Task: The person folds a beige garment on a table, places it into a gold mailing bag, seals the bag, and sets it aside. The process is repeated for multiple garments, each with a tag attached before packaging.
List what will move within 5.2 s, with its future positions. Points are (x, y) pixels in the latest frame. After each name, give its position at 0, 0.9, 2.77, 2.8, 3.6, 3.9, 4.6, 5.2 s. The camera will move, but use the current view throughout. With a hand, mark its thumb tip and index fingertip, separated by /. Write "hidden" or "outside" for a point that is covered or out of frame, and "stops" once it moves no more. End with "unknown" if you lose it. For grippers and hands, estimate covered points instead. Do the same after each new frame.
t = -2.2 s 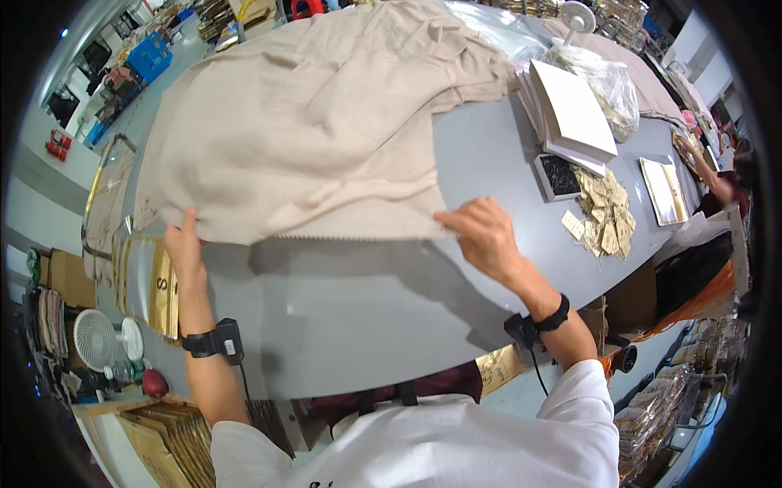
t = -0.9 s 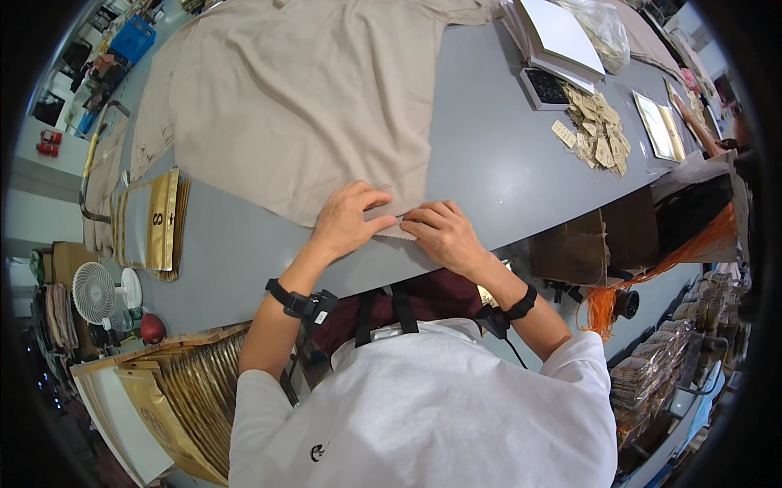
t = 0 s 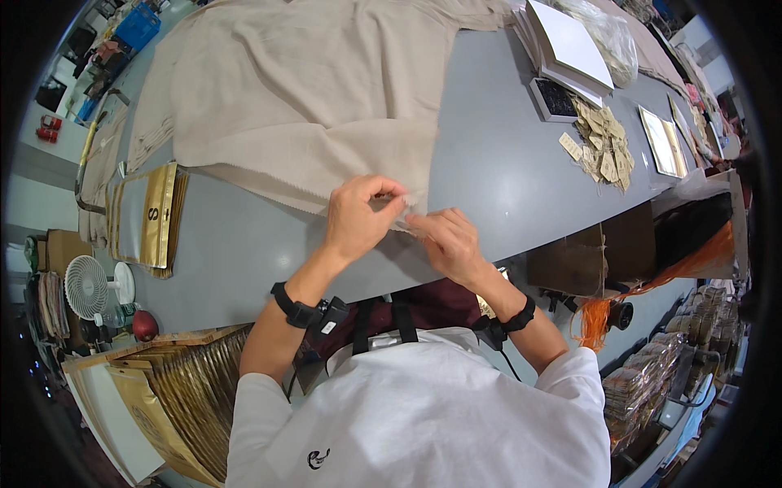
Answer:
beige scarf: (318, 104) (342, 46) (355, 226) (354, 263) (293, 212) (343, 188) (348, 187) (353, 219)
left hand: (404, 197)/(402, 190) (226, 44)/(234, 39) (114, 281)/(108, 255) (86, 290)/(79, 265) (57, 349)/(44, 323) (210, 340)/(207, 319) (201, 137)/(200, 141) (182, 226)/(179, 221)
right hand: (426, 234)/(411, 217) (607, 208)/(610, 197) (710, 189)/(717, 169) (714, 188)/(720, 166) (680, 185)/(680, 169) (531, 264)/(533, 260) (436, 47)/(441, 49) (494, 119)/(493, 102)

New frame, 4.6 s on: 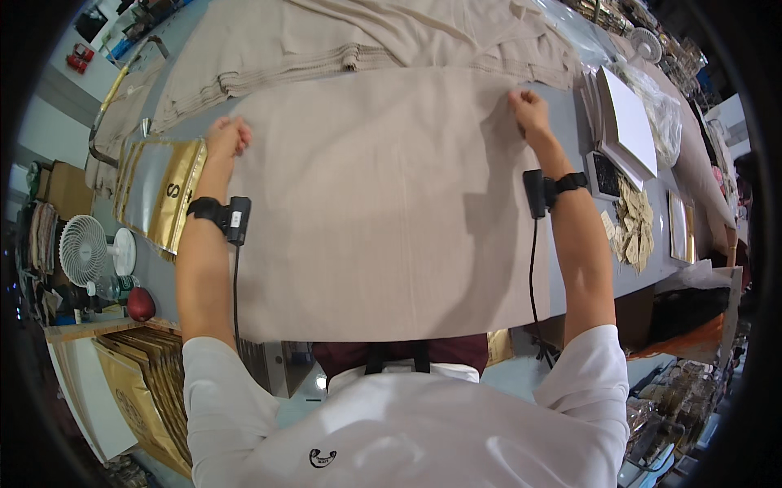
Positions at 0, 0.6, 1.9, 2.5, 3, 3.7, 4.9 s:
beige scarf: (385, 207) (386, 243) (377, 238) (408, 241) stops
white paper sheet: (628, 120) (628, 120) (628, 120) (628, 120) (630, 119) (627, 116) (649, 105)
left hand: (242, 116)/(240, 121) (201, 209)/(199, 201) (213, 270)/(208, 264) (231, 285)/(210, 265) (223, 287)/(208, 271) (226, 276)/(216, 260) (218, 295)/(214, 285)
right hand: (508, 91)/(511, 94) (547, 181)/(549, 164) (516, 230)/(516, 209) (608, 149)/(611, 145) (620, 134)/(622, 131) (627, 139)/(626, 141) (655, 135)/(655, 138)

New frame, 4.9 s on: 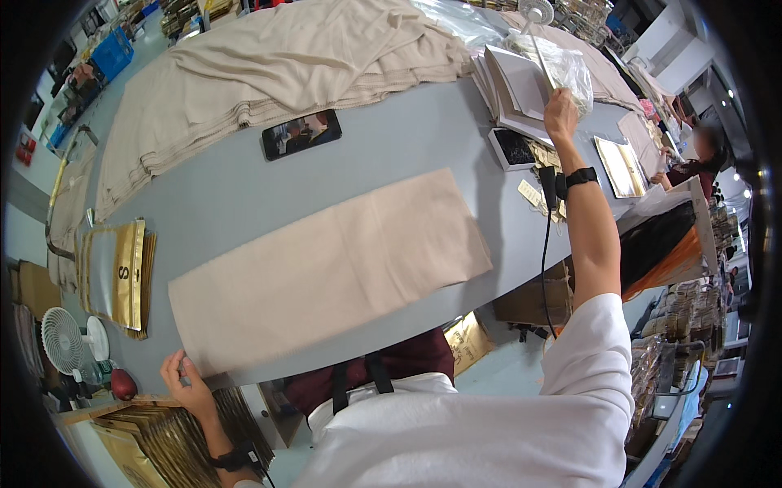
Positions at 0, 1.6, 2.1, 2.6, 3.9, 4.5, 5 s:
beige scarf: (336, 268) (252, 283) (249, 302) (253, 302) (312, 266) stops
white paper sheet: (542, 63) (180, 300) hidden hidden hidden hidden hidden
cream hang tag with string: hidden hidden hidden hidden (514, 170) (339, 246) (341, 249)
left hand: (184, 361)/(179, 352) (166, 322)/(202, 310) (197, 326)/(179, 309) (199, 329)/(173, 311) (236, 307)/(227, 290) (245, 308)/(234, 293) (237, 330)/(233, 320)
right hand: (556, 89)/(558, 93) (217, 344)/(205, 318) (292, 291)/(284, 278) (301, 266)/(306, 261) (513, 171)/(513, 171) (344, 279)/(339, 270) (431, 191)/(429, 187)

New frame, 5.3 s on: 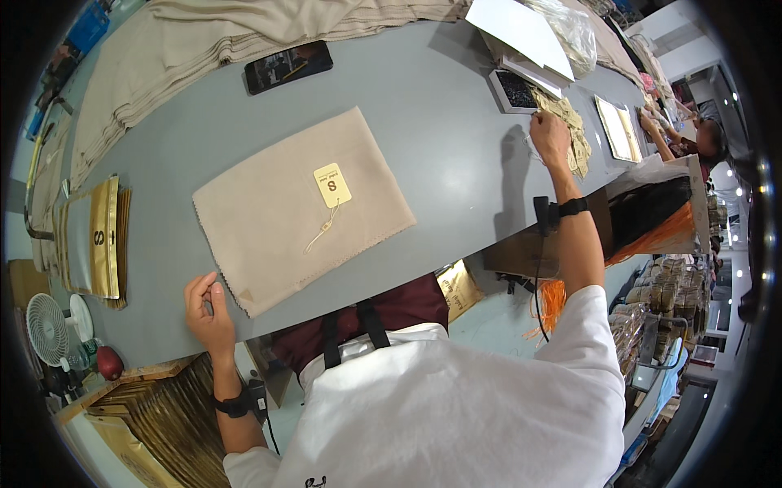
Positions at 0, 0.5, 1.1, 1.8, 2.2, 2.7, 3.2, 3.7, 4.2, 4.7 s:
cream hang tag with string: (331, 185) (331, 185) (331, 185) (331, 185) (331, 185) (333, 184) (322, 201) (300, 227) stops
small safety pin: hidden hidden (469, 88) (304, 271) (303, 282) (286, 261) (282, 261) (258, 282) (251, 290) (253, 293)
left hand: (215, 284)/(213, 274) (217, 282)/(216, 273) (222, 281)/(220, 270) (300, 276)/(298, 275) (301, 289)/(299, 288) (280, 267)/(279, 266) (273, 269)/(271, 266) (254, 284)/(258, 282) (245, 302)/(241, 292) (245, 291)/(242, 290)
right hand: (533, 115)/(532, 115) (509, 95)/(511, 92) (468, 90)/(467, 88) (317, 275)/(313, 268) (317, 290)/(314, 283) (325, 236)/(326, 231) (301, 252)/(300, 243) (281, 282)/(263, 276) (263, 281)/(266, 276) (259, 288)/(259, 284)

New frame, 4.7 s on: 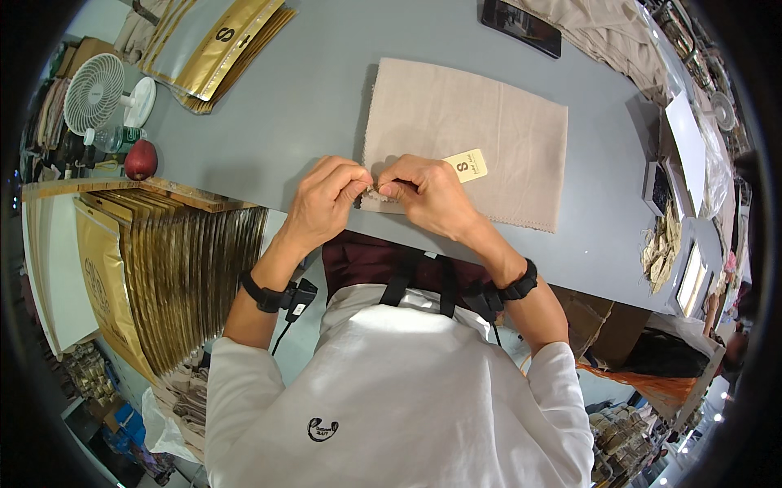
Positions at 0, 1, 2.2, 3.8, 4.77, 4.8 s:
beige scarf: (467, 140) (465, 142) (465, 142) (519, 154) (481, 184) (480, 182)
cream hang tag with string: (466, 166) (463, 165) (460, 168) (460, 168) (463, 187) (462, 181)
gold packaging bag: (211, 37) (211, 37) (211, 37) (329, 53) (385, 53) (385, 50)
left hand: (366, 179)/(363, 176) (367, 187)/(371, 191) (335, 160)/(334, 160) (348, 134)/(349, 119) (401, 132)/(397, 124) (400, 133)/(395, 124)
right hand: (382, 186)/(383, 182) (385, 191)/(379, 177) (384, 202)/(380, 189) (485, 90)/(498, 67) (421, 124)/(425, 106) (424, 120)/(429, 104)

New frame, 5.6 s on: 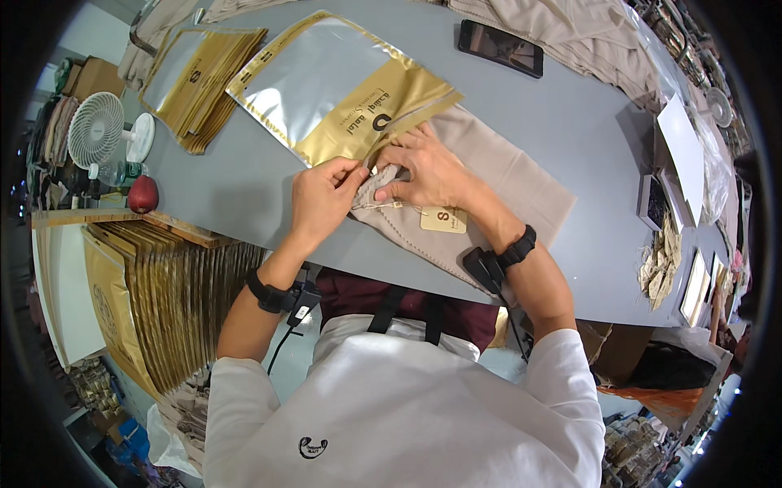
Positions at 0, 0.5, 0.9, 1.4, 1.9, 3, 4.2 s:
beige scarf: (470, 201) (473, 201) (444, 233) (447, 219) (449, 216) (441, 221) (391, 200)
cream hang tag with string: (444, 217) (431, 222) (402, 254) (413, 218) (414, 221) (405, 211) hidden
gold packaging bag: (340, 95) (338, 127) (335, 145) (352, 122) (331, 128) (330, 131) (339, 120)
left hand: (360, 172)/(357, 168) (382, 166)/(377, 144) (423, 134)/(415, 126) (380, 209)/(375, 203) (376, 202)/(356, 153) (363, 207)/(363, 177) (383, 219)/(384, 190)
right hand: (381, 204)/(382, 167) (372, 191)/(371, 154) (357, 233)/(351, 218) (360, 175)/(361, 147) (397, 194)/(388, 166) (472, 300)/(457, 256) (425, 236)/(397, 202)

